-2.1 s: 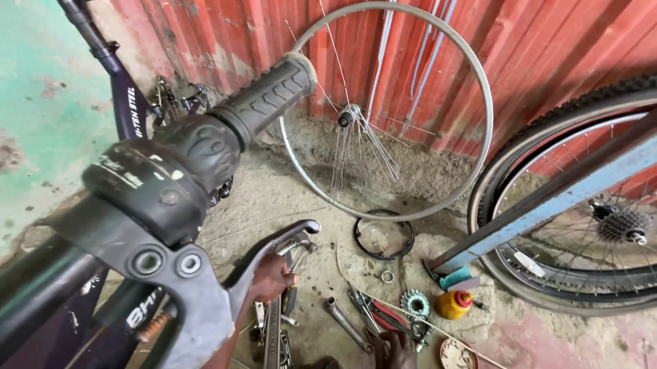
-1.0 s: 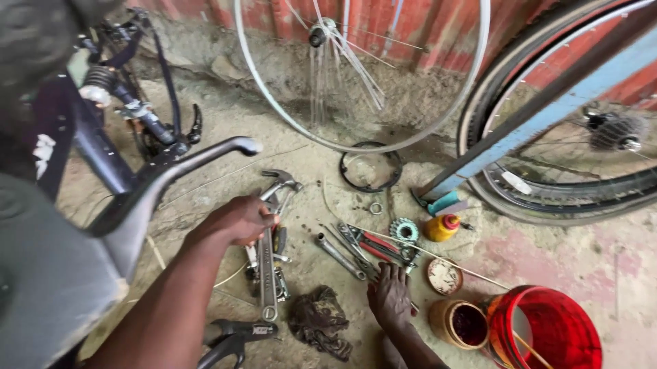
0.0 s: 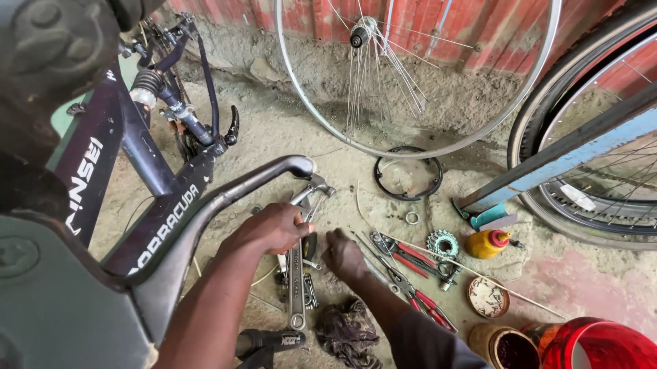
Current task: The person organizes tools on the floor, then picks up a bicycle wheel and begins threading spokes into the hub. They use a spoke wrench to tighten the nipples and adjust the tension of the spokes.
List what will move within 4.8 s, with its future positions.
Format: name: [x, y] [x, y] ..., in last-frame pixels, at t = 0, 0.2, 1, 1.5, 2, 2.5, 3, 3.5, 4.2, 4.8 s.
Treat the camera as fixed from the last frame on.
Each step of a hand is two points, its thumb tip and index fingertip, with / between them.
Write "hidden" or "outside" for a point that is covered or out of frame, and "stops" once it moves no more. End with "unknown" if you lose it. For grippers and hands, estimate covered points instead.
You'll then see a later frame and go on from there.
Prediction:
dark purple bicycle frame: [169, 223] [169, 223] [169, 223] [169, 223] [169, 223] [169, 223] [169, 223] [169, 223] [90, 277] [91, 243]
dark greasy rag: [347, 331] [347, 331] [347, 331] [347, 331] [347, 331] [347, 336] [391, 233] [391, 210] stops
left hand: [312, 228]/[298, 235] [311, 228]/[300, 231] [319, 221]/[304, 228] [314, 224]/[300, 227] [314, 223]/[301, 227] [312, 226]/[302, 231] [315, 228]/[300, 240] [300, 271]/[283, 271] outside [242, 363]/outside
right hand: [333, 249]/[333, 246] [360, 219]/[361, 219] [383, 221]/[384, 225] [477, 271]/[479, 276] [394, 281]/[417, 261] [345, 324]/[340, 307] [370, 291]/[381, 257] unknown

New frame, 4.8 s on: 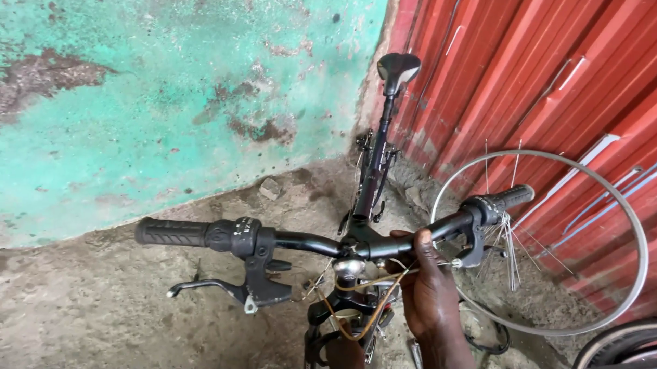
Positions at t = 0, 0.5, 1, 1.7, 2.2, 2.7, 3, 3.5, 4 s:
dark purple bicycle frame: [359, 220] [357, 222] [304, 202] [308, 200] [309, 204] [316, 223] [312, 217] [300, 221] [305, 207]
left hand: [373, 321]/[347, 326] [353, 318]/[338, 328] [282, 267]/[282, 278] [271, 272]/[274, 280] [266, 283]/[273, 295] [250, 294]/[262, 309] [242, 294]/[256, 311] [214, 300]/[232, 318] [214, 272]/[240, 283]
right hand: [425, 233]/[395, 241] [416, 218]/[392, 223] [265, 158]/[261, 160] [252, 139]/[252, 142] [271, 173]/[255, 186] [166, 292]/[194, 285] [166, 223]/[228, 218] [130, 212]/[187, 207] [137, 162]/[175, 160]

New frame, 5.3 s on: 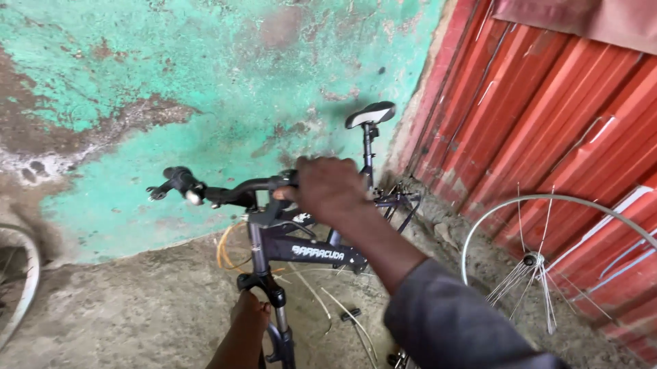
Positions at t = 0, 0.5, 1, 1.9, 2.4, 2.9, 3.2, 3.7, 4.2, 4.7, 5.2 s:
dark purple bicycle frame: [313, 246] [297, 227] [294, 237] stops
bunch of wrenches and hand tools: [408, 347] [408, 347] [408, 347] [408, 347] [420, 339] [425, 344] [431, 341] [439, 332] [439, 341] [432, 346] [441, 337]
steel claw hammer: [426, 315] [426, 315] [426, 315] [426, 315] [442, 305] [446, 312] [446, 312] [446, 312] [446, 312] [448, 315] [469, 328]
thin metal skewer rod: hidden hidden hidden hidden hidden hidden hidden [448, 348] outside outside outside
left hand: [243, 288]/[252, 294] [234, 266]/[241, 276] [231, 276]/[231, 294] [405, 264]/[399, 265] [416, 304]/[408, 293] [421, 323]/[413, 318] [427, 352]/[417, 344] [449, 360]/[446, 353] [432, 332]/[422, 317] [429, 328]/[422, 326] [470, 361]/[463, 355]
right hand: [277, 198]/[307, 177] [246, 165]/[255, 146] outside outside/[469, 365] [414, 362]/[427, 360] [414, 367]/[428, 365] [433, 356]/[445, 357] [441, 355]/[428, 359] outside outside [480, 363]/[467, 365]

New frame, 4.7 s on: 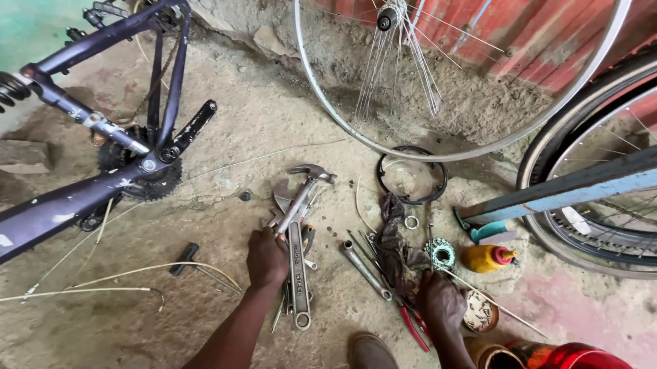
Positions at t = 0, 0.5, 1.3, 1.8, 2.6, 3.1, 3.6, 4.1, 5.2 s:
bunch of wrenches and hand tools: [296, 256] [292, 253] [295, 258] [293, 259] [325, 249] [343, 257] [327, 252] stops
steel claw hammer: [299, 200] [325, 215] [314, 250] [314, 245] [336, 242] [353, 246] [348, 260] stops
thin metal skewer rod: [430, 238] [427, 251] stops
left hand: [282, 235]/[273, 236] [342, 261]/[330, 258] [280, 263]/[261, 265] [288, 253]/[267, 241] [329, 256]/[315, 250] [352, 271]/[338, 267] [335, 286]/[312, 275] [334, 284]/[316, 278] [339, 286]/[318, 287]
right hand: [428, 282]/[435, 289] [359, 246]/[347, 253] [311, 293]/[313, 309] [299, 255]/[312, 251] [335, 256]/[344, 249] [361, 266]/[366, 255] [366, 235]/[367, 240] [363, 235]/[365, 224] [364, 287]/[349, 297]

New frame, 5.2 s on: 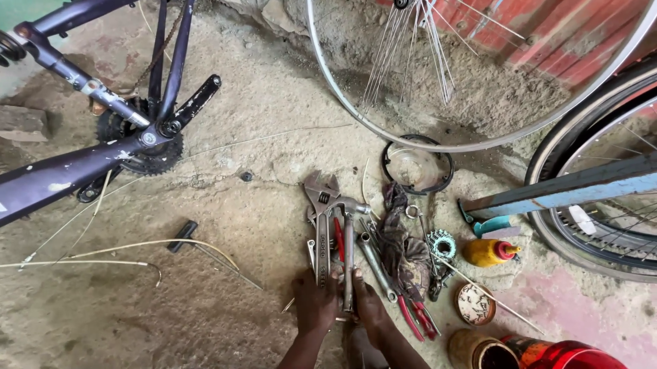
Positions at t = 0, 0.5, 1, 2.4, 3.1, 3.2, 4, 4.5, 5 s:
bunch of wrenches and hand tools: [324, 238] [324, 243] [337, 238] [358, 233] [351, 226] stops
steel claw hammer: [349, 246] [347, 247] [352, 242] [378, 239] [372, 231] stops
left hand: [335, 273]/[313, 273] [318, 309]/[309, 287] [351, 271]/[355, 292] [382, 277]/[385, 269] [359, 275]/[362, 279] [338, 263]/[335, 258] [325, 234]/[335, 236] [264, 297]/[266, 292] [239, 277]/[233, 287]
right hand: [360, 275]/[344, 285] [331, 331]/[344, 306] [354, 317]/[366, 285] [397, 284]/[404, 269] [446, 267]/[426, 263] [435, 247]/[431, 246] [340, 250]/[348, 241] [318, 241]/[325, 222] [316, 274]/[316, 270]

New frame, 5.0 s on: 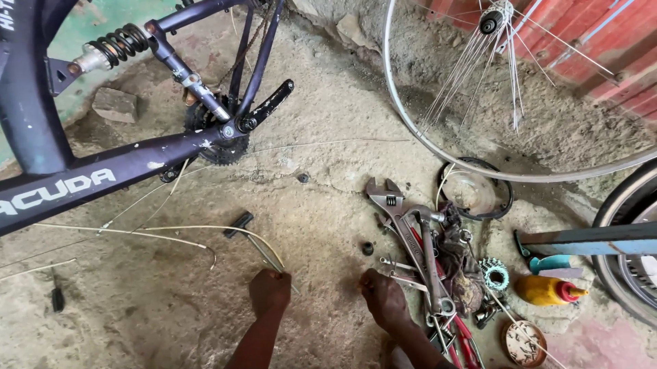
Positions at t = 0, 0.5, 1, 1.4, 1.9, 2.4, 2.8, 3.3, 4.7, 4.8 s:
silver wheel rim with hub and loose spokes: [518, 51] [518, 51] [518, 51] [518, 51] [523, 27] outside hidden [547, 140] [360, 300] [342, 302]
T-handle hex key with black grip: [251, 240] [232, 233] [232, 220] stops
left hand: [288, 274]/[281, 283] [239, 281]/[232, 284] [331, 265]/[325, 259] [354, 231]/[357, 226] [296, 302]/[294, 295] unknown
right hand: [364, 284]/[365, 280] [373, 295]/[372, 289] [417, 251]/[431, 235] outside outside unknown

